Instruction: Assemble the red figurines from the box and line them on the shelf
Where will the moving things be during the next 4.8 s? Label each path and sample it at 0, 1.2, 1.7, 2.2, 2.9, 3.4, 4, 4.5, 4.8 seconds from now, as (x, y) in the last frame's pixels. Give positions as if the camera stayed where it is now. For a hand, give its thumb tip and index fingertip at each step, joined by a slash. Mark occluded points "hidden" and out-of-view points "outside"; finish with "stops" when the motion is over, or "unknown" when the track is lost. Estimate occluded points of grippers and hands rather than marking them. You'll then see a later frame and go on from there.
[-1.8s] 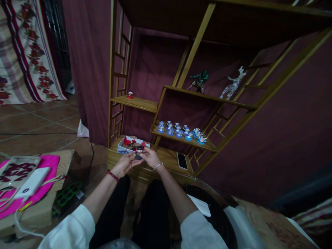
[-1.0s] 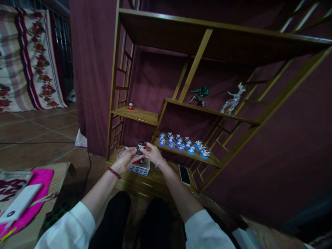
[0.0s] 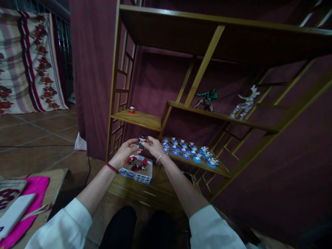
small figurine with dark round base: (142, 142) (143, 118) (144, 116) (144, 114) (142, 112) stops
left hand: (140, 147)/(139, 141) (139, 124)/(139, 120) (138, 119)/(139, 119) (141, 115)/(141, 116) (140, 117)/(139, 115) (140, 117)/(140, 115) stops
right hand: (141, 143)/(141, 140) (142, 120)/(141, 117) (142, 117)/(143, 115) (143, 116)/(143, 114) (142, 113)/(142, 112) stops

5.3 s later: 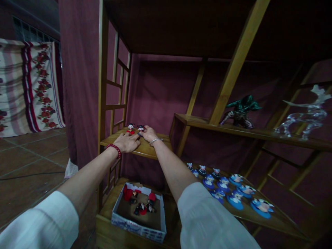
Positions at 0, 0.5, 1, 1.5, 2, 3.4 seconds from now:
left hand: (140, 142)/(140, 139) (140, 142)/(140, 138) (137, 140)/(135, 142) (137, 146)/(136, 145) (134, 169)/(135, 150) unknown

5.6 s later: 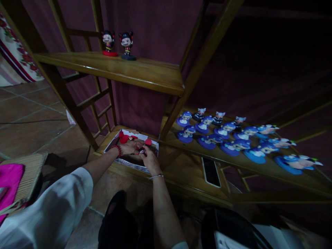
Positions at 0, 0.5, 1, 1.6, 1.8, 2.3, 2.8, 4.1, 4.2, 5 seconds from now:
left hand: (139, 154)/(144, 149) (135, 149)/(137, 148) (138, 152)/(141, 149) (139, 153)/(142, 148) (139, 153)/(142, 148) (140, 151)/(142, 146) (140, 145)/(142, 141) (137, 141)/(140, 140) stops
right hand: (141, 154)/(142, 146) (145, 152)/(146, 147) (145, 153)/(146, 149) (145, 158)/(142, 152) (145, 159)/(141, 154) (144, 157)/(141, 149) (144, 156)/(142, 148) (140, 155)/(138, 150) (140, 156)/(139, 151) (139, 159)/(138, 155)

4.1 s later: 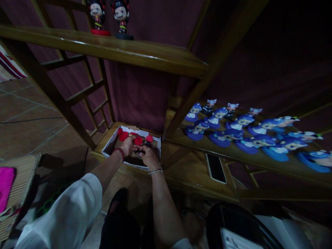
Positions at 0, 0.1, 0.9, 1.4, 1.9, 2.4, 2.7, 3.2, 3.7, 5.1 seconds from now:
small figurine with red round base: (139, 145) (139, 144) (139, 144) (142, 145) (145, 143) (145, 142) (144, 142) (142, 156) (135, 188) hidden
left hand: (137, 138)/(141, 137) (137, 138)/(141, 138) (138, 137)/(143, 138) (137, 138)/(141, 138) (139, 141)/(142, 137) (137, 143)/(141, 136) (136, 143)/(140, 136) (135, 160)/(137, 152) (122, 200)/(126, 188) unknown
right hand: (141, 154)/(139, 148) (141, 154)/(139, 149) (140, 157)/(140, 153) (147, 149)/(145, 145) (148, 144)/(149, 139) (146, 143)/(148, 138) (146, 144)/(147, 137) (142, 158)/(144, 147) (137, 192)/(140, 170) unknown

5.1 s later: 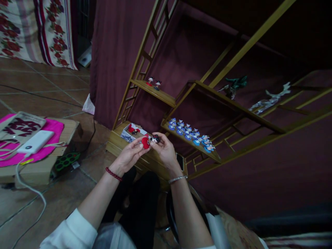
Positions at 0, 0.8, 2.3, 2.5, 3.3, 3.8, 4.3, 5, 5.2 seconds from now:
small figurine with red round base: (150, 141) (147, 140) (146, 145) (145, 145) (145, 142) (145, 141) (147, 128) (158, 105) (160, 101)
left hand: (144, 145)/(146, 137) (141, 145)/(143, 137) (142, 148)/(145, 144) (141, 147)/(144, 144) (142, 145)/(144, 140) (143, 145)/(143, 139) (144, 134)/(143, 129) (156, 109)/(157, 105) (158, 105)/(160, 101)
right hand: (151, 143)/(153, 135) (147, 142)/(149, 134) (147, 147)/(142, 139) (146, 146)/(142, 139) (147, 143)/(142, 135) (147, 143)/(140, 134) (148, 133)/(150, 117) (157, 110)/(159, 102) (159, 106)/(160, 99)

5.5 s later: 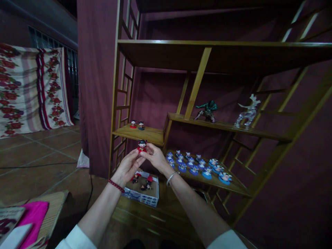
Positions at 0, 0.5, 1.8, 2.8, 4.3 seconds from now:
small figurine with red round base: (142, 147) (143, 147) (145, 158) (140, 161) (147, 132)
left hand: (140, 152)/(140, 149) (141, 152)/(142, 149) (142, 162)/(143, 159) (138, 166)/(138, 162) (142, 139)/(142, 134)
right hand: (140, 153)/(140, 147) (142, 149)/(142, 146) (142, 159)/(142, 156) (136, 164)/(138, 161) (144, 136)/(146, 132)

